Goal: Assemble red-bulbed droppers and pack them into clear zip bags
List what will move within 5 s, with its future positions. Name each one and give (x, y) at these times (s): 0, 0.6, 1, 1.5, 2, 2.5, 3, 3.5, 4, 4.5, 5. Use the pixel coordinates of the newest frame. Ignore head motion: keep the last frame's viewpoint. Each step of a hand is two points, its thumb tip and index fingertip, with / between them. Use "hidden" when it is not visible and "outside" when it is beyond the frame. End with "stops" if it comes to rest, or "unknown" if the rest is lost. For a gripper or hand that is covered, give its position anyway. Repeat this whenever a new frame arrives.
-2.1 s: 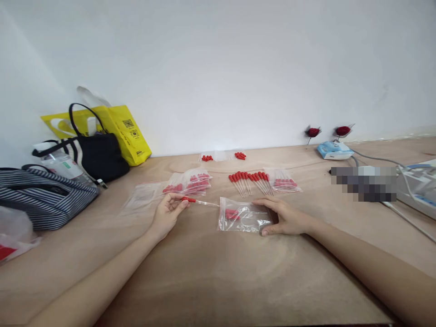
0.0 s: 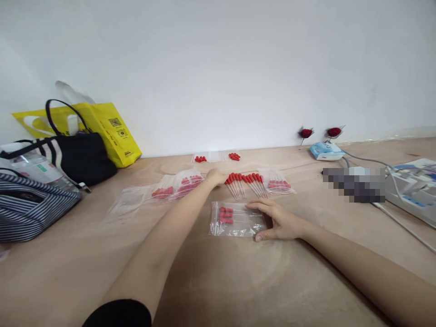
red-bulbed dropper: (230, 186) (193, 204) (197, 209) (214, 217) (234, 217) hidden hidden hidden hidden hidden hidden
left hand: (228, 172)/(225, 170) (183, 187)/(181, 188) (185, 194)/(184, 193) (201, 211)/(198, 210) (217, 218)/(213, 216) (220, 221)/(218, 219) (223, 224)/(219, 225) (222, 223)/(220, 197) (212, 226)/(213, 228) (211, 198)/(213, 198) (230, 168)/(228, 166)

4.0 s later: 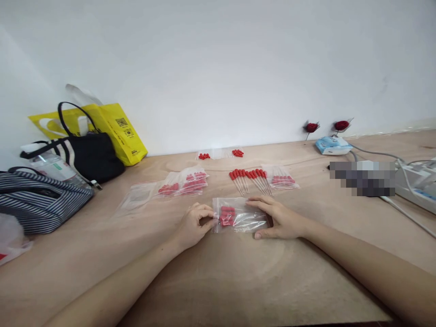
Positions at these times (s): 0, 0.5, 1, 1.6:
red-bulbed dropper: (236, 182) (236, 182) (235, 182) (193, 201)
left hand: (216, 220)/(217, 222) (215, 194)/(217, 193) (233, 164)/(232, 163) (180, 193)/(175, 192)

